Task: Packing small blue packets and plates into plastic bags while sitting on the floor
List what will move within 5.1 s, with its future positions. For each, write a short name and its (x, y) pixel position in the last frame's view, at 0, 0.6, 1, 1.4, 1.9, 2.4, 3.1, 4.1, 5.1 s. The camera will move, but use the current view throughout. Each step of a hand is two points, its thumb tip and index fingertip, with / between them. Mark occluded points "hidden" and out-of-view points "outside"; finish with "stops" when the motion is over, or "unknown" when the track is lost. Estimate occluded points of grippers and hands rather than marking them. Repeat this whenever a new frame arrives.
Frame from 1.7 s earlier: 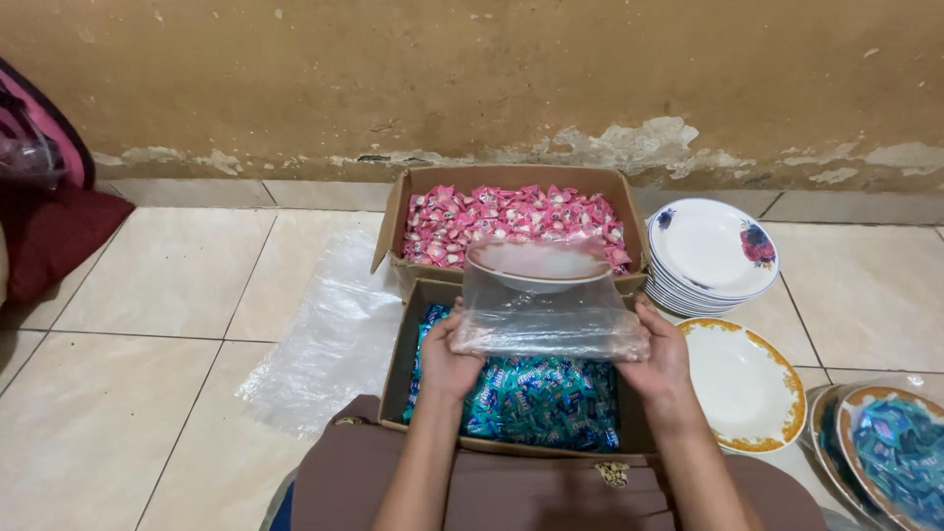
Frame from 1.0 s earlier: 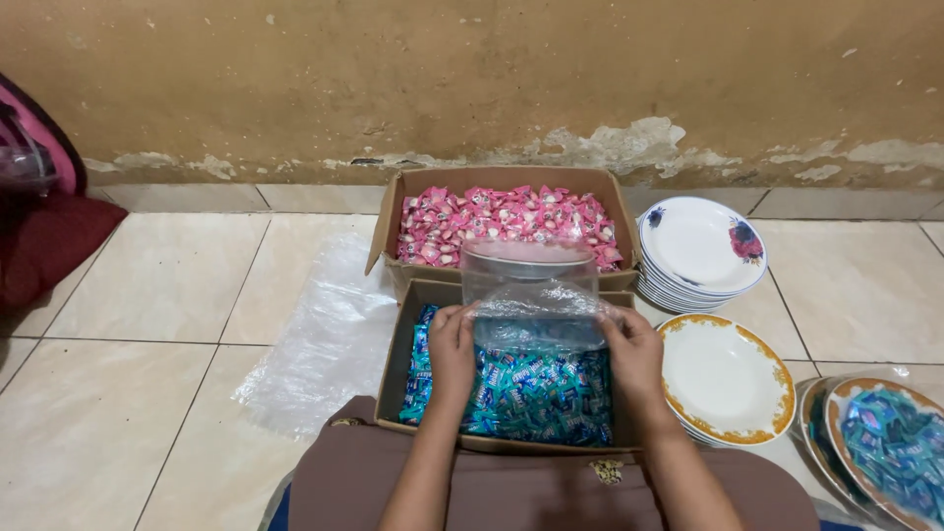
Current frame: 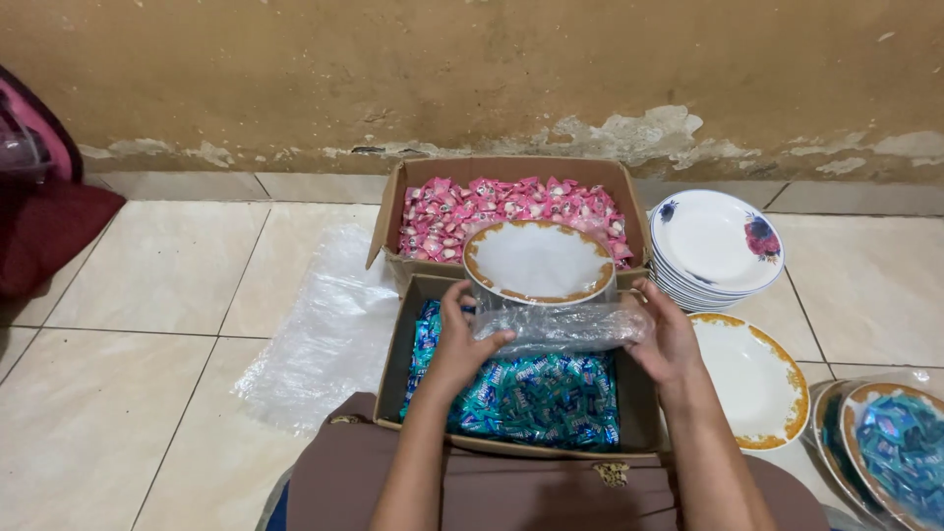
white plate with gold rim: (538, 263) (538, 259) (538, 262) (539, 270) (540, 269) (539, 273) (540, 289) (541, 259) (534, 254)
clear plastic bag: (546, 296) (541, 294) (543, 291) (542, 291) (543, 285) (540, 283) (541, 296) (544, 257) (534, 251)
left hand: (512, 332)/(465, 284) (470, 322)/(473, 297) (478, 303)/(474, 284) (463, 293)/(455, 275) (503, 317)/(469, 287) (494, 332)/(472, 303) (473, 323)/(460, 313) (525, 222)/(525, 219) (492, 361)/(504, 347)
right hand: (650, 285)/(633, 279) (620, 330)/(633, 300) (620, 310)/(615, 294) (626, 296)/(630, 287) (600, 310)/(630, 283) (618, 321)/(619, 300) (628, 310)/(642, 296) (580, 326)/(579, 315) (546, 386)/(543, 370)

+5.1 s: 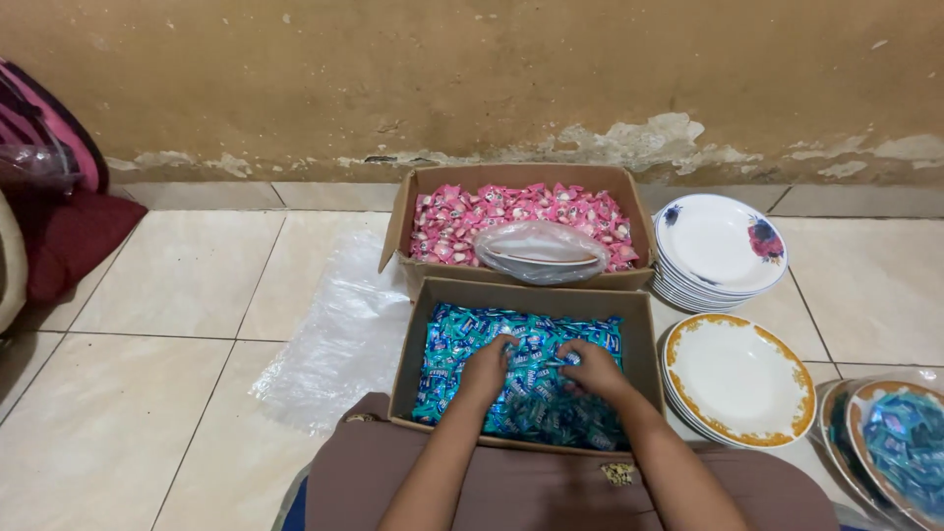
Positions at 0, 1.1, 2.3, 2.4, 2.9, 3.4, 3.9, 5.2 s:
small blue packet: (569, 358) (566, 251) (536, 244) stops
small blue packet: (509, 350) (512, 350) (502, 352) (500, 351) (504, 338) (536, 245) stops
small blue packet: hidden hidden hidden hidden (576, 346) (568, 353) (568, 349) (577, 252)
left hand: (505, 356)/(517, 343) (518, 358)/(519, 338) (500, 356)/(507, 346) (499, 355)/(507, 344) (509, 341)/(514, 323) (538, 253)/(546, 248) (521, 388)/(521, 356) (510, 349)/(514, 338)
right hand: (557, 381)/(554, 366) (570, 261)/(556, 246) (556, 430)/(532, 393) (544, 441)/(523, 410) (572, 356)/(569, 336) (560, 363)/(557, 349) (564, 352)/(563, 341) (589, 257)/(580, 240)

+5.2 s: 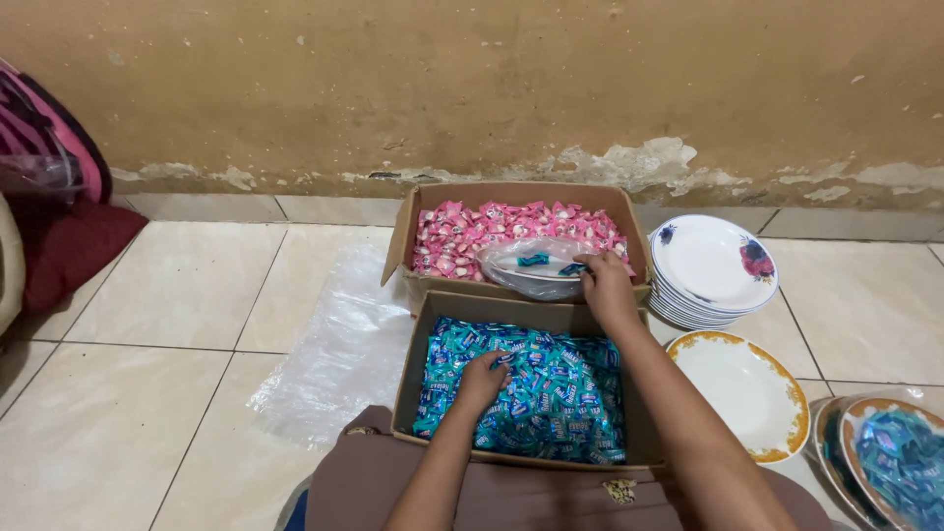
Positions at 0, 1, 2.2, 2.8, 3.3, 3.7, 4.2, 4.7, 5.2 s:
small blue packet: (572, 268) (551, 260) (551, 260) (551, 260) (551, 260) (551, 260) hidden hidden hidden
small blue packet: (500, 361) (494, 356) (525, 261) (525, 261) (525, 261) (525, 261) hidden hidden hidden
small blue packet: hidden (573, 372) (565, 366) (576, 360) (573, 358) (589, 271) (548, 259) stops
small blue packet: hidden hidden hidden (504, 367) (490, 354) (496, 357) (494, 360) (483, 356) (492, 355)
left hand: (506, 364)/(509, 353) (497, 361)/(502, 349) (512, 351)/(521, 343) (517, 380)/(505, 366) (501, 353)/(504, 345) (500, 361)/(509, 353) (503, 362)/(499, 352) (495, 362)/(487, 348) (494, 363)/(495, 346)
right hand: (584, 273)/(575, 257) (568, 386)/(557, 377) (561, 376)/(552, 361) (565, 371)/(565, 356) (562, 369)/(561, 356) (584, 274)/(578, 264) (595, 345)/(593, 331) (554, 390)/(550, 374) (562, 372)/(559, 363)

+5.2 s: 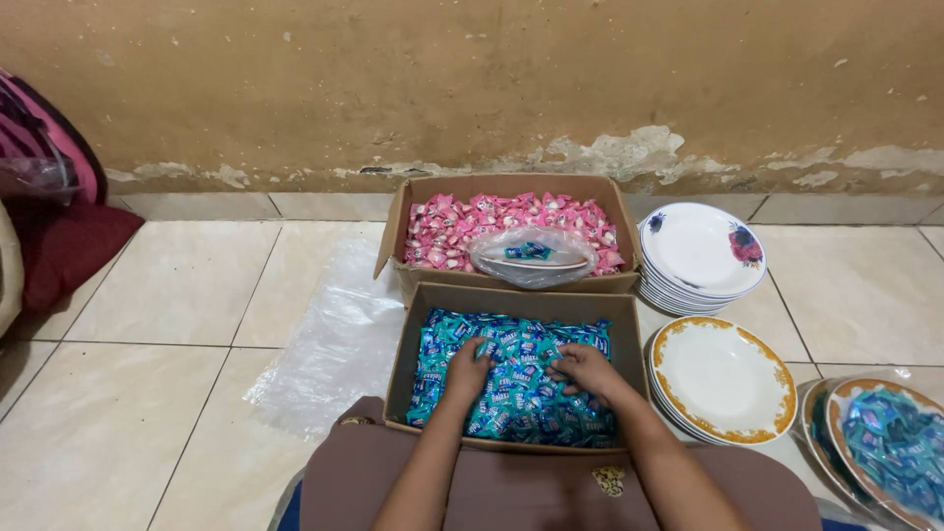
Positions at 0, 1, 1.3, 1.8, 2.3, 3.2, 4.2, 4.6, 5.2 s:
small blue packet: (485, 348) (516, 255) hidden hidden hidden hidden hidden hidden hidden
small blue packet: (559, 358) (556, 360) (556, 361) (558, 361) (558, 359) (546, 257) hidden hidden hidden
small blue packet: hidden hidden hidden (502, 372) (483, 350) hidden (489, 336) (543, 247) (533, 251)
left hand: (485, 356)/(487, 339) (491, 341)/(492, 324) (504, 405)/(500, 406) (503, 381)/(505, 369) (497, 360)/(488, 354) (494, 351)/(490, 341) (499, 341)/(489, 332) (542, 243)/(553, 235) (501, 389)/(502, 354)
right hand: (552, 364)/(550, 355) (550, 367)/(548, 356) (548, 371)/(545, 354) (551, 370)/(548, 357) (550, 366)/(546, 354) (571, 343)/(561, 336) (552, 362)/(545, 355) stops

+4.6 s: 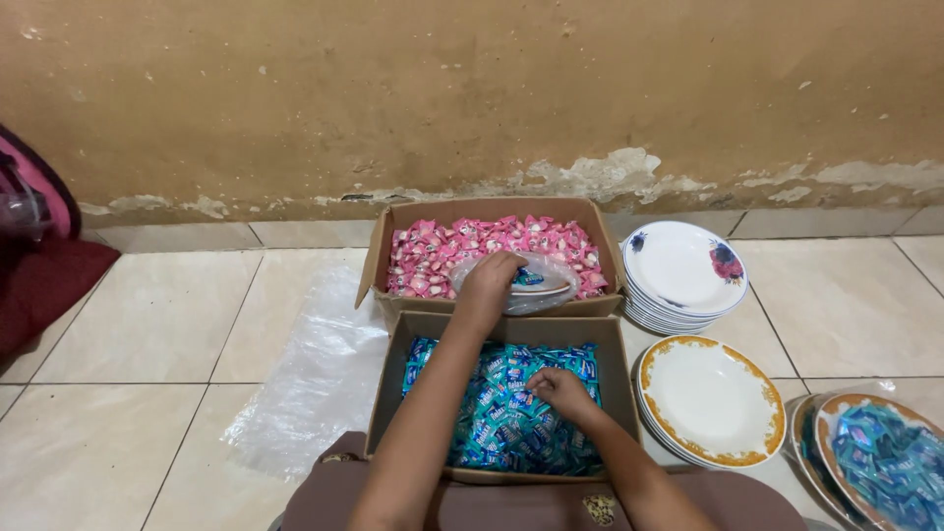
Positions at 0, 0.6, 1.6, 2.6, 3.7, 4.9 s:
small blue packet: (537, 385) (541, 381) (549, 368) (523, 278) hidden hidden
small blue packet: hidden hidden (480, 370) (488, 374) (491, 359) (500, 278)
left hand: (516, 272)/(527, 264) (483, 421)/(483, 384) (488, 379)/(489, 364) (483, 383)/(490, 365) (486, 368)/(496, 344) (507, 427)/(510, 425)
right hand: (534, 392)/(525, 385) (539, 389)/(529, 380) (548, 374)/(543, 359) (552, 436)/(558, 397) (543, 390)/(528, 378) (539, 380)/(528, 368)

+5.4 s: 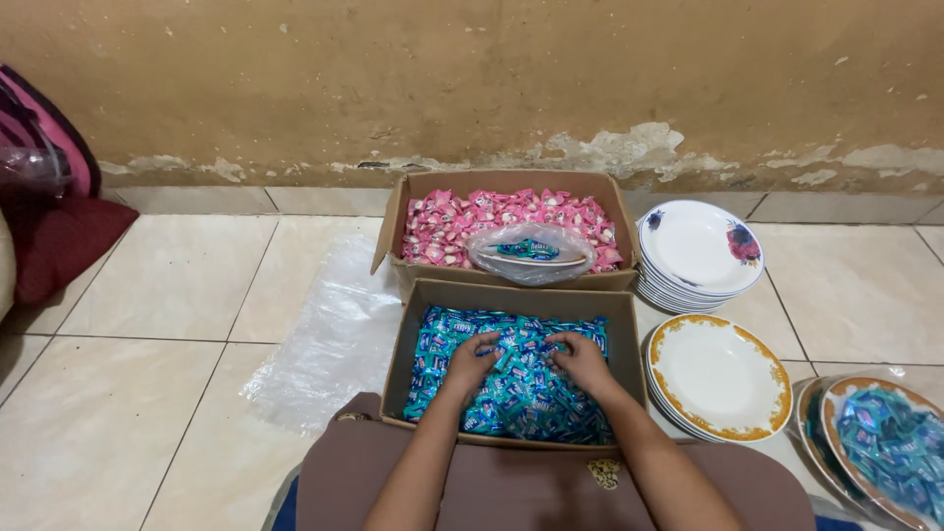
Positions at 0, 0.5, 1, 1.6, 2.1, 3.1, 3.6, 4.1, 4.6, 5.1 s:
small blue packet: (558, 347) (581, 266) (542, 253) hidden hidden hidden hidden hidden hidden hidden
small blue packet: (488, 348) (496, 356) (495, 353) (488, 348) (514, 301) (519, 253) hidden hidden hidden hidden
small blue packet: hidden hidden hidden (557, 357) (555, 354) (552, 353) (548, 351) (540, 246) stops
left hand: (499, 355)/(497, 333) (505, 364)/(507, 349) (505, 353)/(497, 347) (498, 350)/(495, 339) (516, 304)/(526, 293) (501, 410)/(510, 399) (500, 385)/(503, 366) (490, 397)/(490, 388) (493, 394)/(490, 393) (480, 379)/(485, 373)
right hand: (556, 355)/(547, 339) (577, 274)/(572, 257) (568, 364)/(576, 334) (544, 365)/(541, 356) (546, 361)/(542, 353) (544, 358)/(540, 353) (545, 357)/(541, 348) (545, 251)/(535, 240) (555, 280)/(542, 276) (547, 403)/(532, 400)

